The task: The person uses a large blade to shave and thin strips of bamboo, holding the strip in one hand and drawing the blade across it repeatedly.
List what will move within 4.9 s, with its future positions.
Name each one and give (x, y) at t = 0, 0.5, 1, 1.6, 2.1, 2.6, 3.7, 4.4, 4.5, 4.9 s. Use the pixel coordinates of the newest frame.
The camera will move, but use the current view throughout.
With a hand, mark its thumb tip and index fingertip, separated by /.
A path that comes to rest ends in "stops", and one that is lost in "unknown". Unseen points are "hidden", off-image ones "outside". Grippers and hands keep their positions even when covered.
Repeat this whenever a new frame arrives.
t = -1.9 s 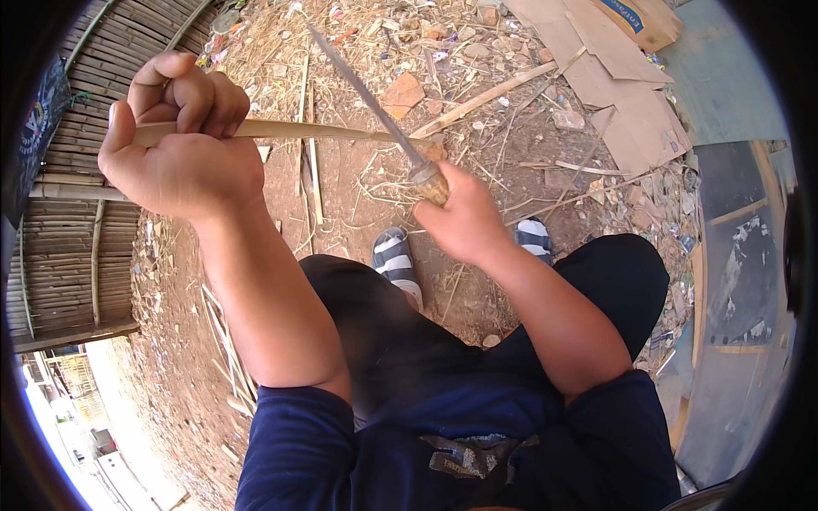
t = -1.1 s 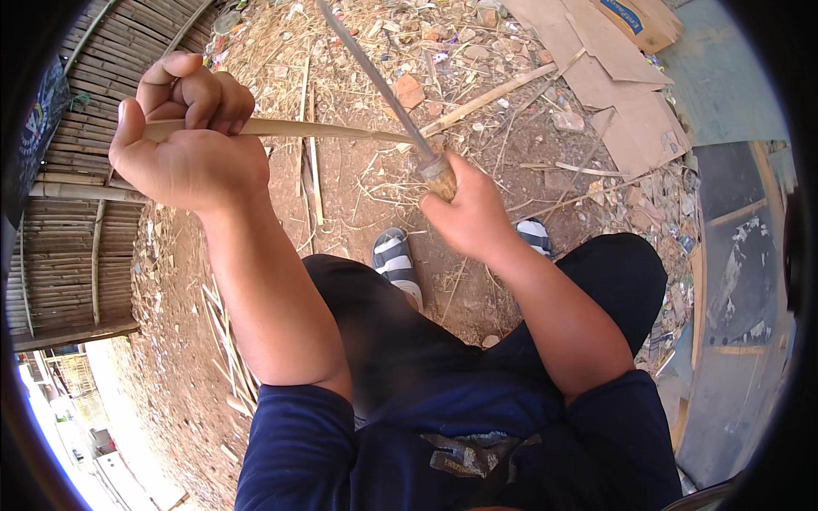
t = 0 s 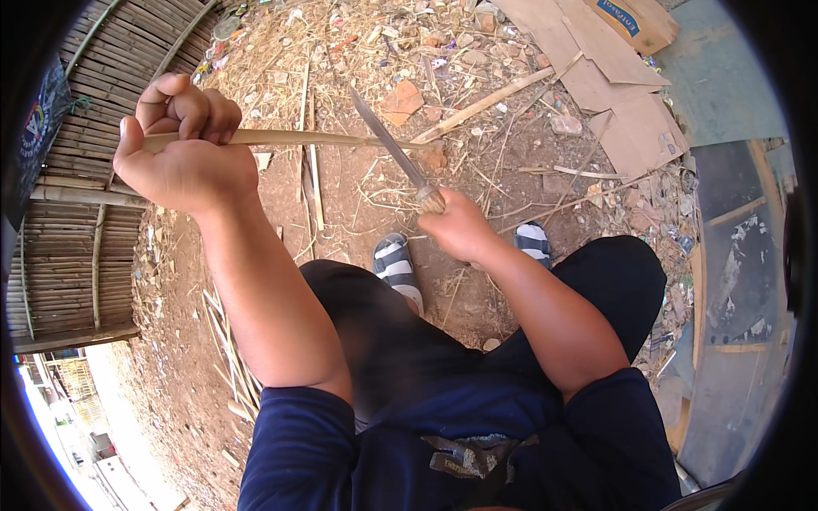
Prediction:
machete with wooden handle: (401, 157) (417, 166) (424, 177) (415, 168) (402, 163) (406, 163) (486, 81) (477, 44) (494, 29) (546, 14)
long thin bamboo strip: (326, 138) (331, 133) (337, 134) (344, 133) (341, 135) (341, 136) (341, 147) (300, 121) (332, 89) (482, 41)
left hand: (127, 126)/(183, 79) (125, 122)/(198, 71) (125, 131)/(201, 75) (125, 122)/(203, 65) (123, 127)/(201, 69) (123, 129)/(200, 71) (64, 271)/(105, 239) (99, 259)/(105, 212) (130, 219)/(136, 166) (282, 162)/(268, 118)
right hand: (423, 220)/(426, 203) (436, 218)/(445, 205) (438, 224)/(449, 211) (431, 222)/(440, 204) (423, 222)/(433, 207) (426, 218)/(434, 201) (443, 113)/(443, 122) (408, 69)/(429, 75) (423, 48)/(447, 54) (469, 38)/(494, 41)

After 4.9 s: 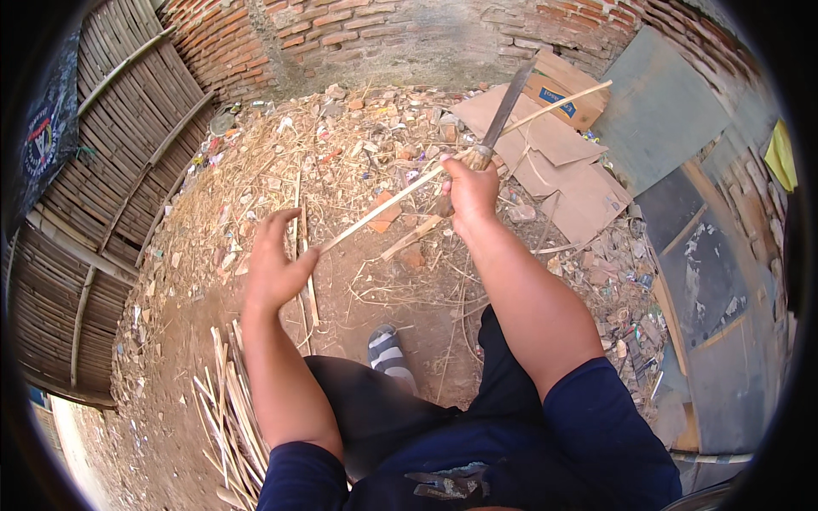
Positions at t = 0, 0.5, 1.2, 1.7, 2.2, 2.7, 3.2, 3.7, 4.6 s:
machete with wooden handle: (495, 132) (496, 102) (391, 224) (432, 184) (434, 173) (420, 193) (442, 179) (427, 206) (421, 220)
long thin bamboo strip: (454, 160) (467, 112) (355, 191) (347, 212) (355, 197) (380, 184) (423, 154) (426, 158) (431, 170)
left hand: (311, 250)/(299, 215) (361, 232)/(352, 226) (269, 382)/(267, 380) (271, 414)/(268, 407) (274, 411)/(266, 401) (293, 405)/(280, 391) (371, 342)/(335, 328) (379, 334)/(353, 319) (349, 344)/(315, 341)
right hand: (444, 158)/(461, 157) (484, 162)/(494, 162) (462, 229)/(466, 210) (489, 218)/(493, 203) (491, 216)/(496, 203) (488, 223)/(497, 211) (511, 216)/(512, 196) (503, 223)/(507, 206) (499, 226)/(495, 204)

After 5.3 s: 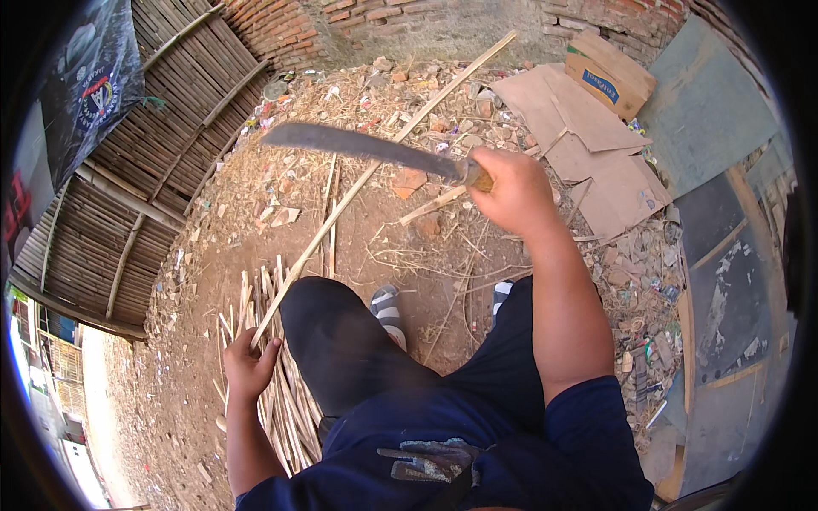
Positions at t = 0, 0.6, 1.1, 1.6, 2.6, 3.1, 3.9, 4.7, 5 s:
machete with wooden handle: (396, 153) (379, 186) (393, 166) (440, 117) (375, 180) (382, 177) (355, 236) (356, 222) (366, 210)
long thin bamboo strip: (367, 175) (354, 199) (352, 198) (348, 198) (364, 167) (366, 178) (374, 162) (373, 175) (376, 178)
left hand: (276, 341)/(261, 334) (276, 370)/(261, 357) (273, 366)/(259, 356) (272, 369)/(259, 361) (297, 360)/(287, 348) (306, 356)/(295, 344) (314, 373)/(314, 361) (337, 370)/(349, 358) (339, 370)/(348, 358)
right hand: (474, 184)/(474, 162) (463, 195)/(458, 174) (473, 184)/(472, 166) (498, 169)/(500, 148) (459, 199)/(454, 179) (456, 201)/(455, 183) (436, 226)/(428, 208) (434, 223)/(433, 208) (441, 218)/(441, 205)

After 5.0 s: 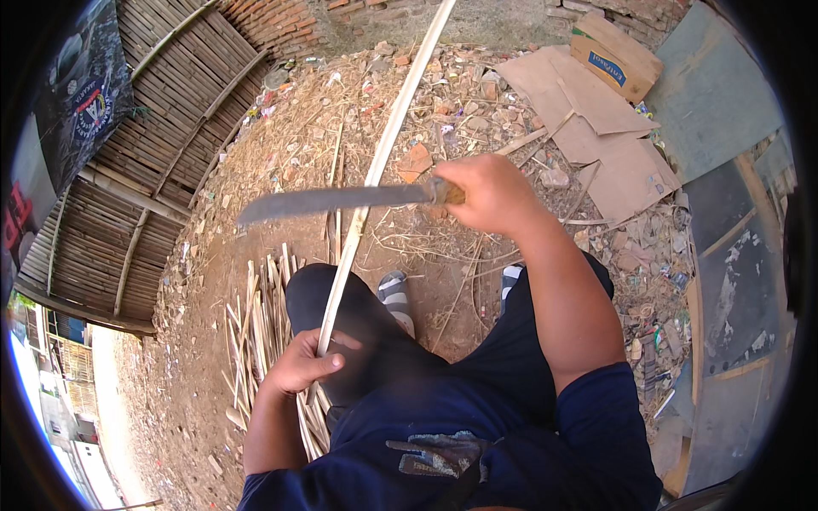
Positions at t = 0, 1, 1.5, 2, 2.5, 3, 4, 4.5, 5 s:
machete with wooden handle: (368, 195) (386, 166) (373, 179) (389, 156) (406, 147) (391, 167) (430, 138) (435, 130) (377, 177)
long thin bamboo strip: (378, 162) (390, 173) (397, 174) (391, 180) (391, 191) (384, 202) (372, 206) (363, 215) (360, 188)
left hand: (344, 360)/(353, 347) (331, 376)/(351, 367) (333, 381)/(355, 372) (326, 385)/(343, 378) (314, 405)/(327, 398) (312, 419)/(322, 405) (294, 373)/(283, 360) (288, 374)/(276, 367) (306, 360)/(292, 343)
right hand: (446, 202)/(445, 188) (465, 190)/(459, 166) (457, 194)/(453, 175) (468, 177)/(464, 162) (482, 170)/(483, 154) (474, 173)/(478, 158) (489, 163)/(494, 144) (497, 158)/(501, 143) (440, 197)/(445, 175)

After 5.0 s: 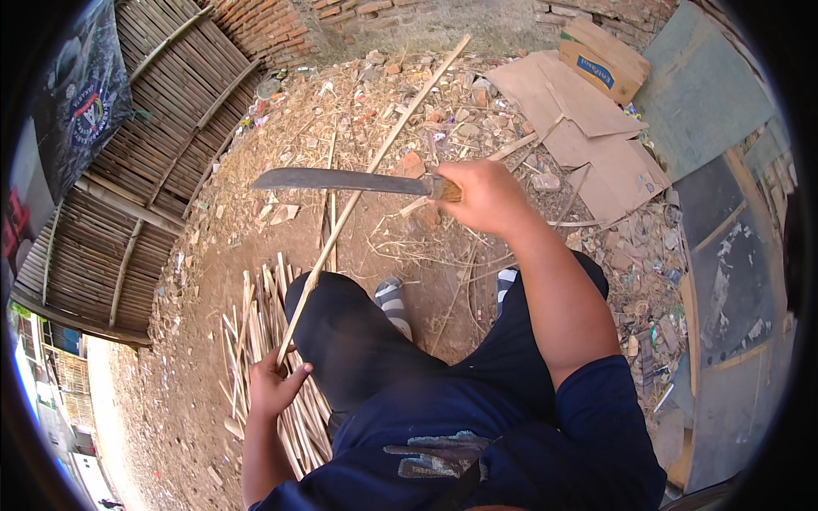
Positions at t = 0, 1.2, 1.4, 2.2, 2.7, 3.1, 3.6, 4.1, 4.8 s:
machete with wooden handle: (374, 183) (533, 103) (545, 98) (545, 118) (541, 118) (521, 124) (494, 133) (469, 142) (476, 132)
long thin bamboo strip: (357, 194) (407, 187) (405, 188) (398, 147) (400, 151) (364, 169) (353, 187) (337, 187) (346, 193)
left hand: (307, 365)/(292, 349) (268, 311)/(228, 273) (247, 306)/(206, 270) (230, 252)/(188, 213) (230, 216)/(182, 196) (205, 225)/(161, 198) (190, 253)/(132, 209) (165, 243)/(106, 212) (258, 165)/(210, 152)
right hand: (436, 202)/(441, 180) (501, 118)/(498, 118) (511, 114)/(508, 114) (518, 119)/(518, 123) (515, 122)/(514, 127) (498, 130)/(499, 133) (473, 144)/(473, 152) (456, 156)/(453, 169) (458, 152)/(465, 162)

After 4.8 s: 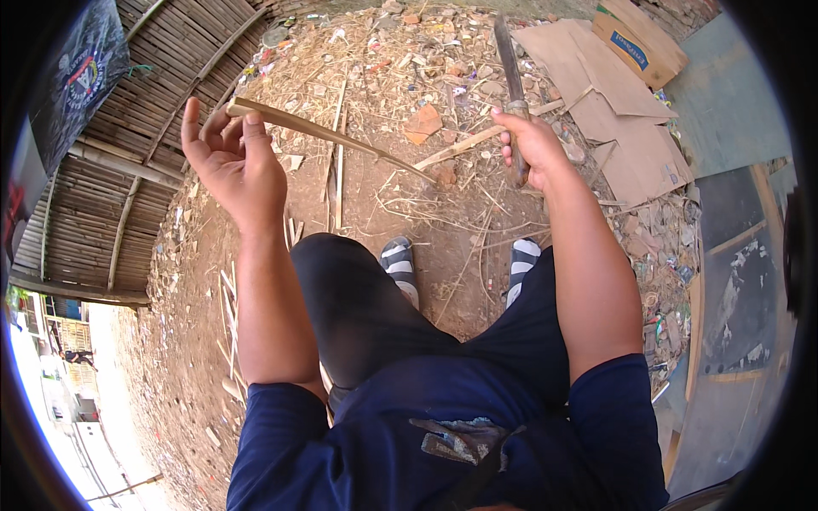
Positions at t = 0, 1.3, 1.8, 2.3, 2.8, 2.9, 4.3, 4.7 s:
machete with wooden handle: (515, 92) (420, 112) (393, 172) (397, 161) (391, 145) (393, 173) (376, 170) (375, 171)
long thin bamboo strip: (364, 147) (290, 146) (306, 147) (313, 144) (315, 149) (320, 152) (330, 151) (327, 151)
left hand: (257, 112)/(199, 100) (201, 68)/(228, 53) (191, 85)/(215, 72) (193, 94)/(220, 75) (181, 117)/(209, 105) (179, 124)/(206, 113) (196, 80)/(209, 83) (180, 120)/(196, 90)
right hand: (493, 111)/(498, 123) (413, 162)/(430, 160) (410, 216)/(423, 198) (407, 214)/(420, 199) (400, 200)/(412, 183) (409, 223)/(418, 207) (396, 223)/(410, 204) (390, 226)/(403, 209)

